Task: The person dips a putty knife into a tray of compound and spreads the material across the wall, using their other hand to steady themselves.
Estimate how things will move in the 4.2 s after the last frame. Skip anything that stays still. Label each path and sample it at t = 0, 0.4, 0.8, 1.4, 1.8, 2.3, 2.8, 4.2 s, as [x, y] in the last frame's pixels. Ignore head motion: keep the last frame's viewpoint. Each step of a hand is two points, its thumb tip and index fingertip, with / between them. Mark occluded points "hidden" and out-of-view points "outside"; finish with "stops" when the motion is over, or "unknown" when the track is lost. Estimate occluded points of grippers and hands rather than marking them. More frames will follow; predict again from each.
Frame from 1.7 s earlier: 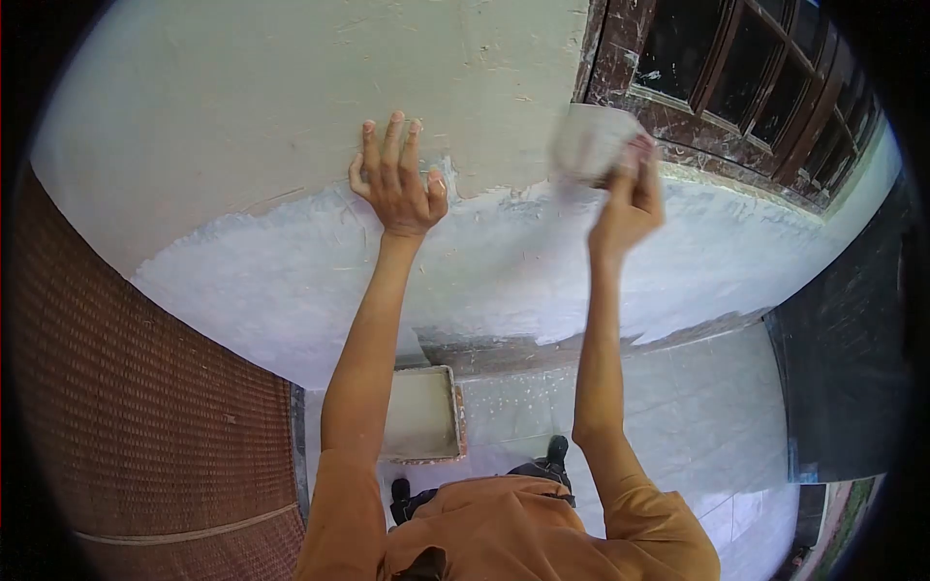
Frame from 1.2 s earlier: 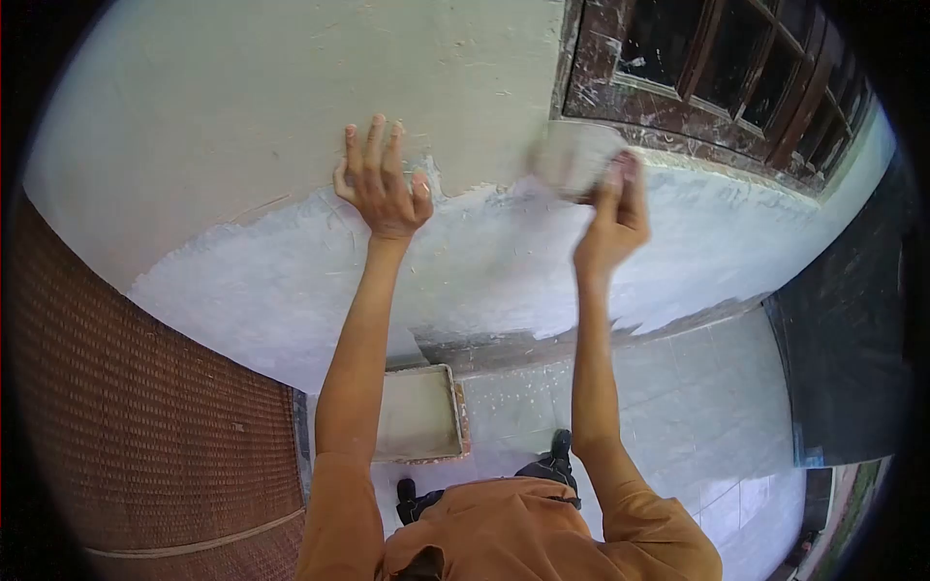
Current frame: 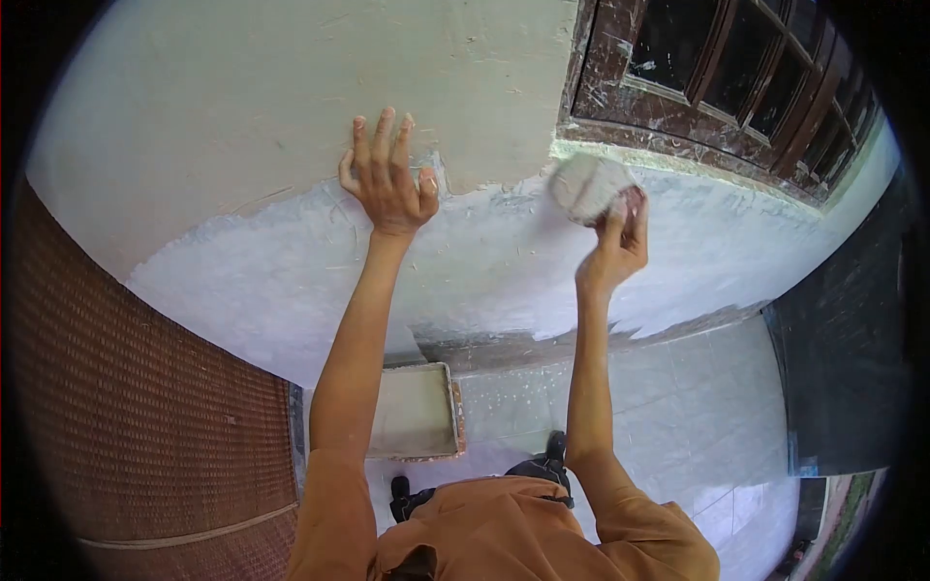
red putty scraper coated in compound: [594, 190] [601, 165] [528, 242] [371, 422] [372, 441] [371, 447] [391, 432] [517, 264]
left hand: [424, 165]/[403, 117] [425, 165]/[404, 119] [380, 229]/[345, 194] [303, 443]/[300, 438] [349, 462]/[356, 462] [352, 460]/[363, 458] [358, 465]/[363, 467] [411, 274]/[389, 232]
right hand: [605, 200]/[620, 182] [626, 182]/[643, 166] [556, 253]/[573, 228] [379, 421]/[381, 412] [377, 437]/[370, 430] [378, 443]/[368, 437] [397, 422]/[391, 413] [536, 296]/[536, 266]

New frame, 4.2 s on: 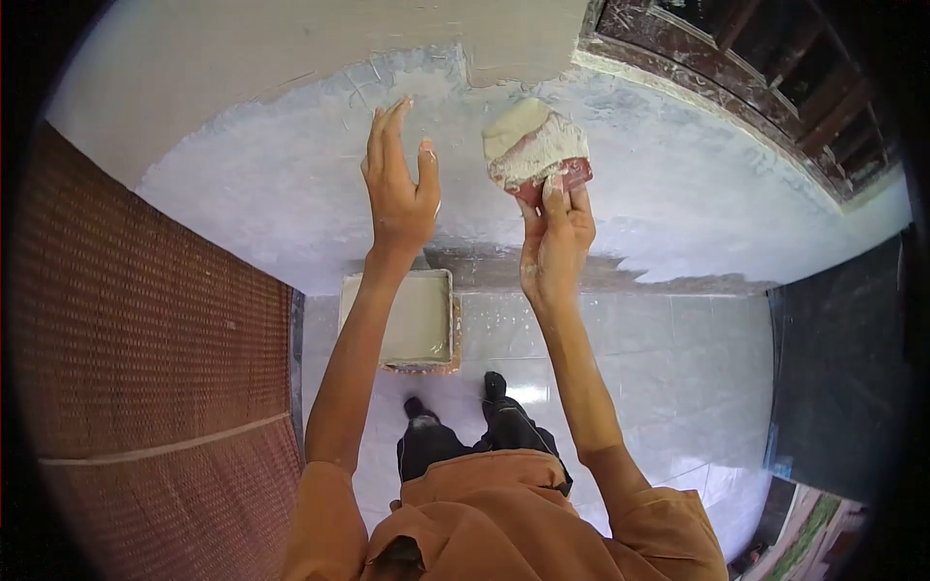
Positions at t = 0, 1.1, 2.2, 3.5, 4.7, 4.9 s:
red putty scraper coated in compound: [536, 151] [452, 98] [488, 57] [510, 55] [442, 75] [567, 80]
left hand: [427, 146]/[410, 104] [383, 114]/[364, 82] unknown
right hand: [553, 183]/[555, 158] [450, 135]/[427, 118] [515, 65]/[544, 40] [534, 61]/[556, 40] [469, 81]/[492, 53] [588, 97]/[611, 81]

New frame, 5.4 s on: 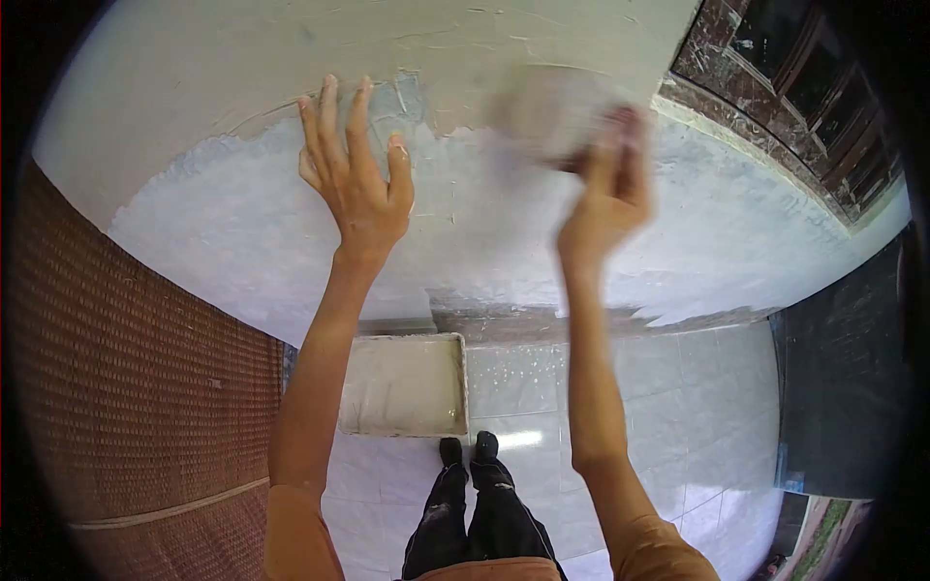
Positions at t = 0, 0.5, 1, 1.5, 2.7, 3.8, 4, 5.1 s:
red putty scraper coated in compound: [564, 118] [474, 97] [485, 70] [568, 80] [703, 157] [389, 416] [378, 418] [399, 403]
right hand: [602, 139]/[629, 111] [517, 111]/[540, 71] [529, 77]/[556, 45] [602, 90]/[631, 68] [726, 183]/[746, 172] [399, 413]/[388, 404] [388, 412]/[377, 405] [406, 400]/[405, 383]

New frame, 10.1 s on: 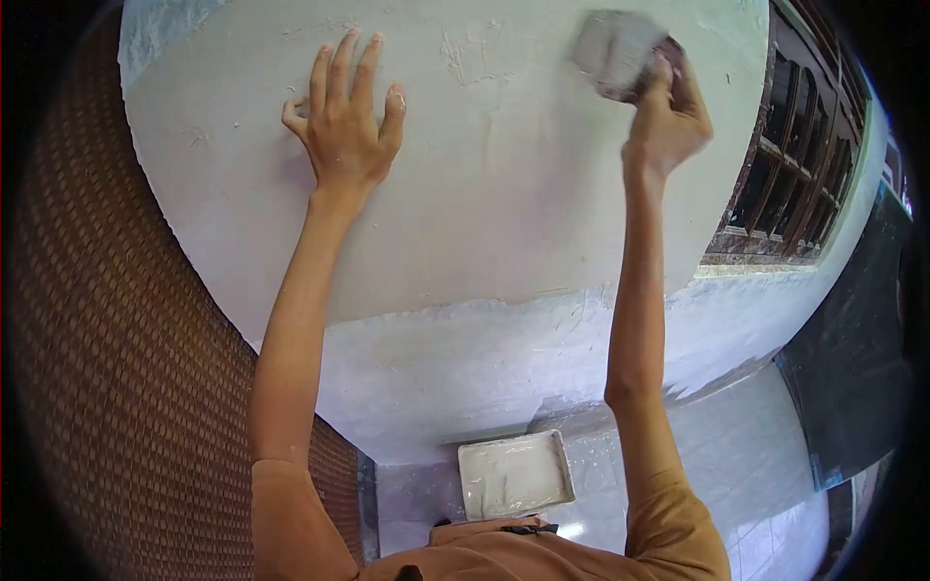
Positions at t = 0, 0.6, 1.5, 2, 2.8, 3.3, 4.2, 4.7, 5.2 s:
red putty scraper coated in compound: [623, 55] [517, 37] [614, 79] [561, 54] [595, 35] [515, 60] [510, 42] [626, 73] [620, 68]
right hand: [648, 55]/[656, 43] [554, 27]/[562, 14] [639, 82]/[652, 68] [609, 61]/[616, 40] [628, 45]/[639, 30] [571, 53]/[581, 34] [548, 33]/[555, 16] [640, 71]/[646, 58] [659, 80]/[670, 71]

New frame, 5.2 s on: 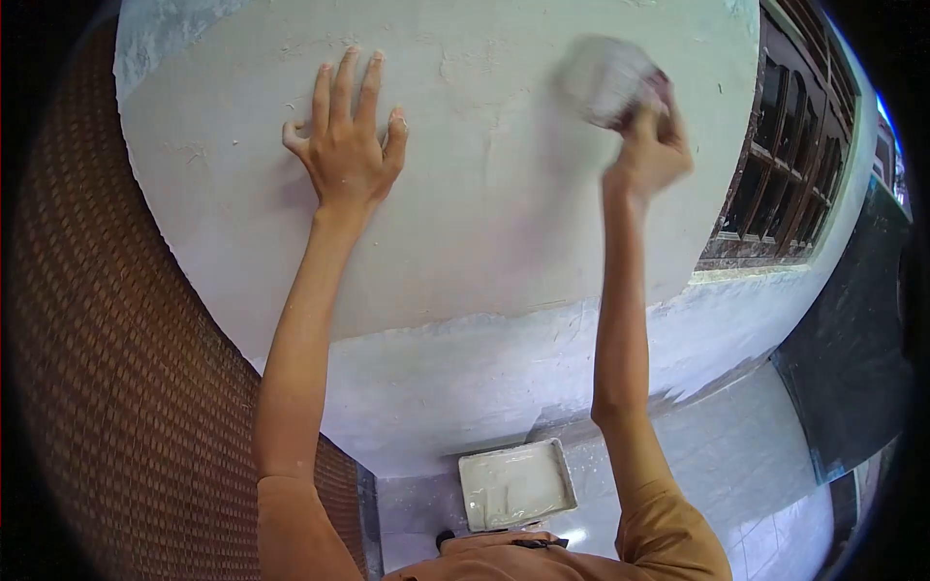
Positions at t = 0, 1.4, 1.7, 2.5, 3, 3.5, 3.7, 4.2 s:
red putty scraper coated in compound: [615, 83] [503, 63] [563, 64] [605, 82] [595, 144] [541, 428] [533, 478] [513, 510]
left hand: [394, 111]/[382, 59] [396, 109]/[384, 58] [395, 111]/[383, 58] [399, 112]/[383, 61] [393, 167]/[362, 109] [459, 468]/[435, 450] [467, 518]/[458, 515] [490, 533]/[498, 531]
right hand: [653, 95]/[664, 84] [547, 53]/[559, 34] [607, 60]/[618, 46] [638, 87]/[645, 73] [636, 140]/[643, 125] [557, 420]/[557, 406] [542, 471]/[539, 463] [518, 504]/[511, 501]

